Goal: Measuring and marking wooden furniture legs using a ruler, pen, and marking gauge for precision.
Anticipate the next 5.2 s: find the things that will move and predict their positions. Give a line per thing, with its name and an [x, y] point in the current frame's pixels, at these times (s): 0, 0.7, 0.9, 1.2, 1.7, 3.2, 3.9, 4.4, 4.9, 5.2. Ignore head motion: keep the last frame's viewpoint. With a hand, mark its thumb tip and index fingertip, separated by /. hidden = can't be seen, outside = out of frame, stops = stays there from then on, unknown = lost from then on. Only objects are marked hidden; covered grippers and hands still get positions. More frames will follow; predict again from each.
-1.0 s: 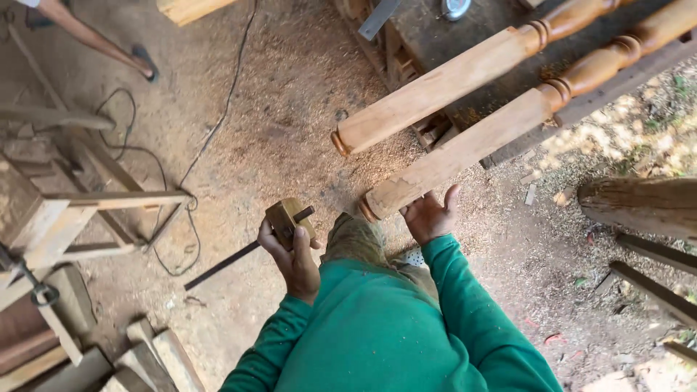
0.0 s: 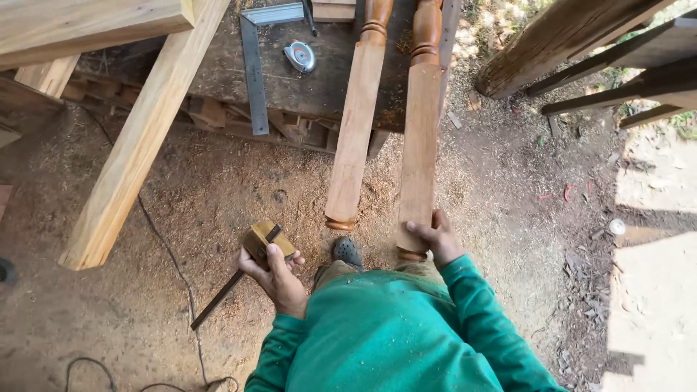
wooden marking gauge with long dark stem: [264, 246] [278, 251] [285, 247] [345, 251] [366, 254] [306, 210] [245, 311] [217, 368] [267, 300] [265, 285]
reddish-brown turned wooden furniture leg: [421, 125] [396, 125] [392, 128] [395, 141] [392, 144] [379, 151] [290, 125] [263, 178] [267, 249] [264, 244]
left hand: [270, 243]/[247, 240] [277, 255]/[262, 240] [292, 253]/[276, 234] [360, 261]/[339, 228] [391, 257]/[359, 225] [310, 205]/[295, 194] [230, 319]/[234, 321] [205, 373]/[225, 382] [255, 291]/[275, 308] [250, 276]/[270, 293]
right hand: [405, 226]/[418, 214] [379, 221]/[385, 213] [382, 213]/[383, 205] [416, 202]/[386, 201] [416, 203]/[392, 199] [384, 215]/[377, 212] [312, 192]/[295, 182] [280, 206]/[265, 214] [253, 264]/[265, 260] [253, 256]/[259, 253]

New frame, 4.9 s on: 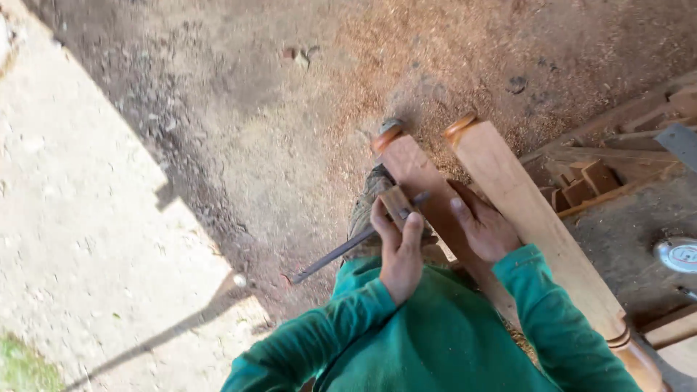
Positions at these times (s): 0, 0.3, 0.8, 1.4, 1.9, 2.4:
wooden marking gauge with long dark stem: [392, 210] [414, 207] [410, 191] [419, 215] [397, 189] [396, 186]
reddish-brown turned wooden furniture leg: [457, 229] [467, 225] [471, 232] [473, 238] [474, 247] [474, 245]
left hand: [411, 218]/[379, 200] [438, 209]/[403, 191] [430, 198]/[398, 182] [437, 215]/[403, 198] [418, 194]/[391, 181] [411, 193]/[392, 178]
right hand: [452, 205]/[451, 191] [464, 205]/[465, 190] [466, 215]/[472, 205] [462, 216]/[477, 210] [462, 224]/[473, 213] [471, 231]/[476, 215]

